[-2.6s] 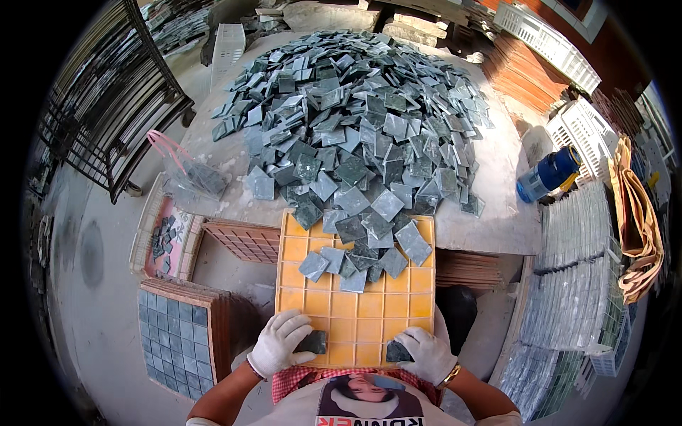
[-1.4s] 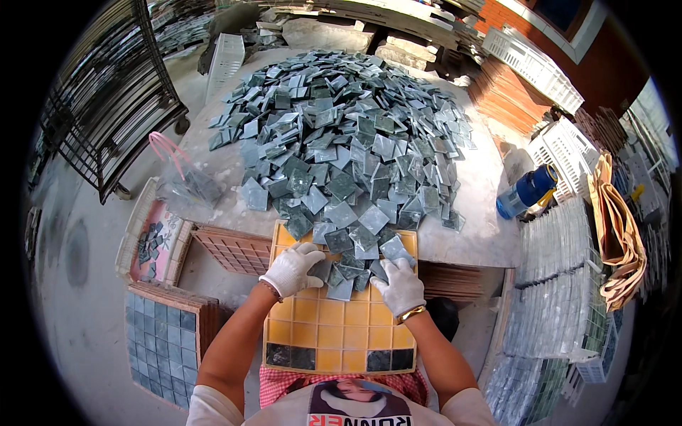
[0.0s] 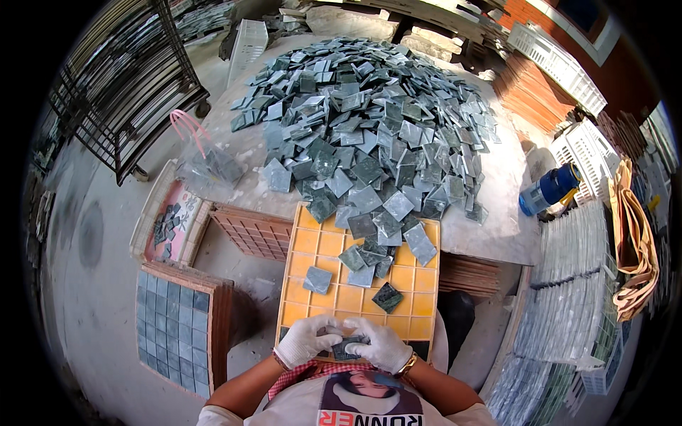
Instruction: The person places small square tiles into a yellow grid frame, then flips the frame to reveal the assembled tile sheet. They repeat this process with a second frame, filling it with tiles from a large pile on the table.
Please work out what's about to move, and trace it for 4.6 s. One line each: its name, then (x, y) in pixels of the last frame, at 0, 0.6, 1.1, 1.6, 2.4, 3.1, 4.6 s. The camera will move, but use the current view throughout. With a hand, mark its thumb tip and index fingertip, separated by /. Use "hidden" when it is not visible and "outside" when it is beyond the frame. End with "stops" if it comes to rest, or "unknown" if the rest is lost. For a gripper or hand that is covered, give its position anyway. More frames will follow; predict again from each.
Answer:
gray-green square tile: (353, 258) (353, 258) (354, 254) (359, 329) (369, 348) stops
light blue-gray tile: (361, 275) (361, 275) (361, 275) (361, 275) (361, 275) (361, 275) (344, 313)
dark green mottled tile: hidden hidden (380, 258) (390, 285) (409, 310) (370, 325) (371, 325)
green mottled tile: hidden hidden hidden (379, 263) (379, 263) (379, 263) (397, 327)
left hand: (333, 334)/(336, 323) (305, 312)/(305, 302) (359, 268)/(348, 240) (348, 341)/(356, 311) (365, 357)/(379, 345) (346, 337)/(351, 328) (338, 331)/(341, 304)
right hand: (349, 348)/(347, 326) (343, 344)/(338, 330) (364, 271)/(391, 238) (388, 302)/(398, 270) (407, 325)/(417, 297) (368, 339)/(368, 318) (400, 331)/(401, 317)

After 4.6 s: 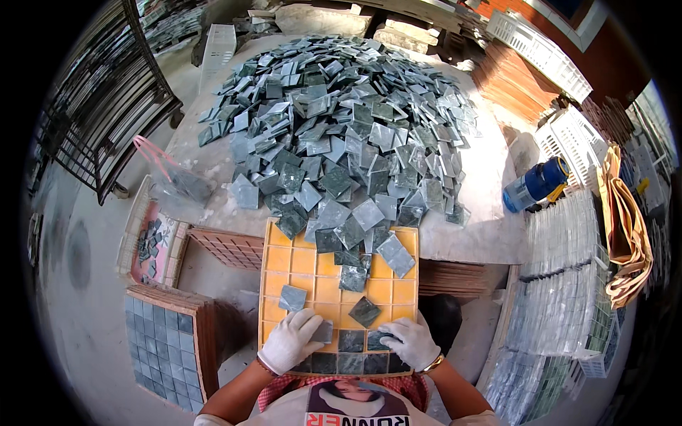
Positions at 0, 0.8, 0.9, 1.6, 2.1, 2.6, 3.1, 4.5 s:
light blue-gray tile: (292, 298) (292, 298) (292, 298) (292, 298) (292, 298) (292, 298) (293, 299) (276, 332)
green white-flecked tile: (353, 278) (353, 278) (353, 278) (393, 298) (404, 337) stops
gray-green square tile: (400, 261) (400, 261) (400, 261) (400, 261) (400, 261) (400, 261) (398, 260) (406, 314)
left hand: (320, 346)/(319, 321) (322, 352)/(322, 331) (325, 353)/(327, 332) (347, 304)/(345, 281) (343, 320)/(346, 303) (279, 316)/(279, 305) (292, 315)/(289, 289) (270, 327)/(272, 318)
right hand: (383, 342)/(382, 328) (373, 303)/(376, 286) (366, 276)/(372, 261) (396, 313)/(397, 280) (409, 350)/(402, 326) (403, 346)/(399, 330) (394, 284)/(408, 260) (409, 320)/(412, 301)

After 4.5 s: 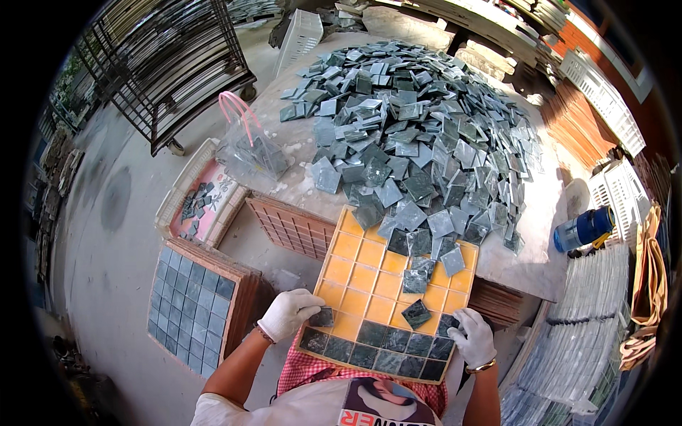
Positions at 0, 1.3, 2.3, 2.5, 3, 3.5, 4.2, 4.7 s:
dark green square tile: hidden (398, 244) (329, 281) (333, 271) hidden hidden (336, 268) (336, 268)
gray-green square tile: hidden hidden hidden hidden hidden (407, 218) (356, 301) (353, 303)
left hand: (317, 310)/(321, 302) (391, 261)/(399, 237) (332, 301)/(329, 268) (335, 289)/(335, 257) (362, 242)/(364, 212) (383, 237)/(388, 221) (327, 293)/(333, 279) (326, 302)/(333, 285)
right hand: (448, 332)/(455, 314) (453, 223)/(458, 212) (348, 334)/(349, 314) (347, 337)/(349, 313) (406, 233)/(424, 209) (403, 234)/(424, 208) (364, 299)/(361, 288) (353, 320)/(358, 297)

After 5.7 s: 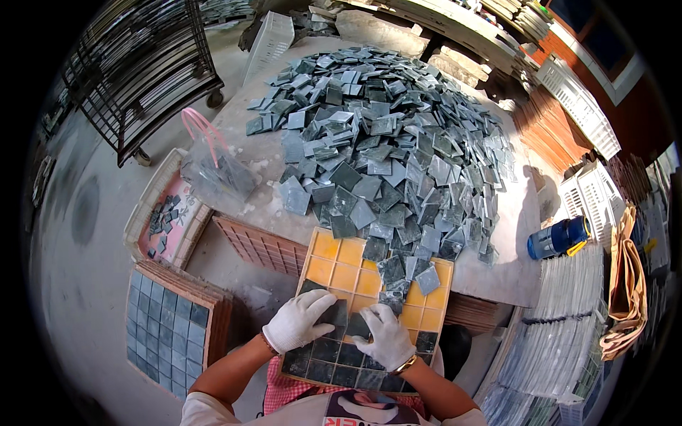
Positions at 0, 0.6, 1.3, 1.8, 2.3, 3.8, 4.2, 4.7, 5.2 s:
dark green veined tile: hidden (395, 332) (431, 309) (439, 266) (451, 235) hidden hidden hidden hidden
dark green square tile: (334, 312) (341, 328) (356, 330) hidden hidden (356, 331) stops
dark gray-green tile: (359, 325) (379, 335) stops
dark gray square tile: hidden hidden hidden hidden hidden (328, 295) (383, 322) (384, 314) (389, 315)
green white-flecked tile: hidden (389, 301) (389, 301) (389, 301) (389, 301) (387, 302) (429, 306) (429, 318) (431, 320)
left hand: (329, 327)/(333, 297) (331, 343)/(336, 316) (361, 347)/(374, 325) (357, 342)/(361, 314) (374, 348)/(381, 331) (348, 308)/(346, 279) (390, 333)/(401, 310) (396, 330)/(409, 312) (394, 325)/(400, 316)
right hand: (355, 334)/(364, 306) (378, 345)/(393, 319) (421, 322)/(437, 296) (429, 276)/(448, 253) (442, 245)/(459, 225) (391, 322)/(392, 301) (421, 319)/(427, 292) (423, 326)/(425, 306) (421, 317)/(429, 297)

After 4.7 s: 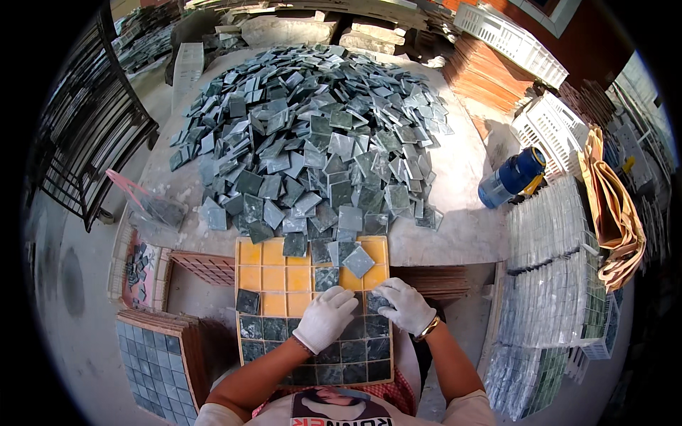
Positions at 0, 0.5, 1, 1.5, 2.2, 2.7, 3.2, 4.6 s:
green white-flecked tile: (326, 279) (326, 279) (328, 279) (294, 302) (301, 308) stops
light blue-gray tile: (358, 262) (358, 262) (361, 270) (329, 293) (326, 307) stops
dark green square tile: (295, 245) (295, 245) (295, 245) (295, 245) (295, 245) (295, 245) (292, 246) (277, 304)
left hand: (350, 320)/(357, 300) (344, 316)/(347, 306) (330, 291)/(333, 267) (295, 312)/(296, 287) (305, 320)/(304, 298) (221, 312)/(214, 298) (254, 317)/(248, 294) (272, 248)/(264, 223)
right hand: (380, 311)/(375, 290) (373, 302)/(376, 279) (363, 284)/(370, 253) (343, 291)/(334, 279) (330, 307)/(330, 295) (265, 313)/(260, 289) (287, 277)/(284, 256) (282, 312)/(277, 287)

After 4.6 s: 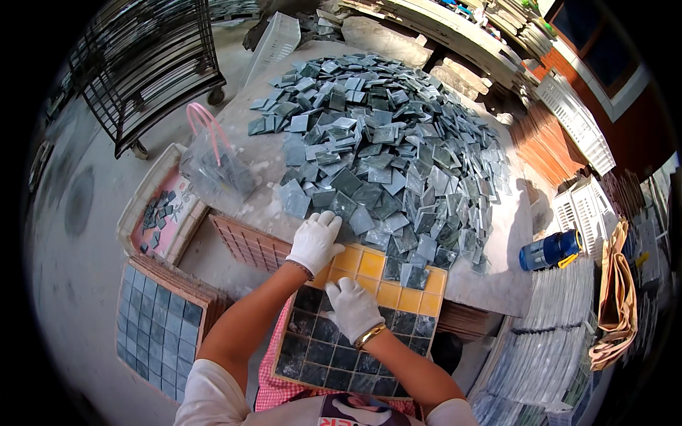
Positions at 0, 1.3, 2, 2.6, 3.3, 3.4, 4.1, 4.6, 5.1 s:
dark green square tile: (340, 230) (315, 274) stops
dark green square tile: hidden (374, 233) (364, 256) (346, 257) stops
green white-flecked tile: hidden hidden hidden hidden (389, 222) (390, 222) (353, 267) (343, 279) hidden
left hand: (337, 248)/(337, 222) (339, 227)/(345, 198) (320, 241)/(325, 233) (320, 263)/(327, 241) (316, 264)/(328, 245) (319, 263)/(330, 241) (315, 267)/(322, 243) (344, 292)/(348, 258) (349, 320)/(353, 286)
right hand: (328, 312)/(332, 288) (363, 240)/(380, 212) (361, 270)/(374, 242) (347, 272)/(351, 248) (381, 231)/(403, 215) (381, 231)/(404, 214) (366, 262)/(359, 251) (356, 275)/(353, 263) (387, 238)/(395, 229)

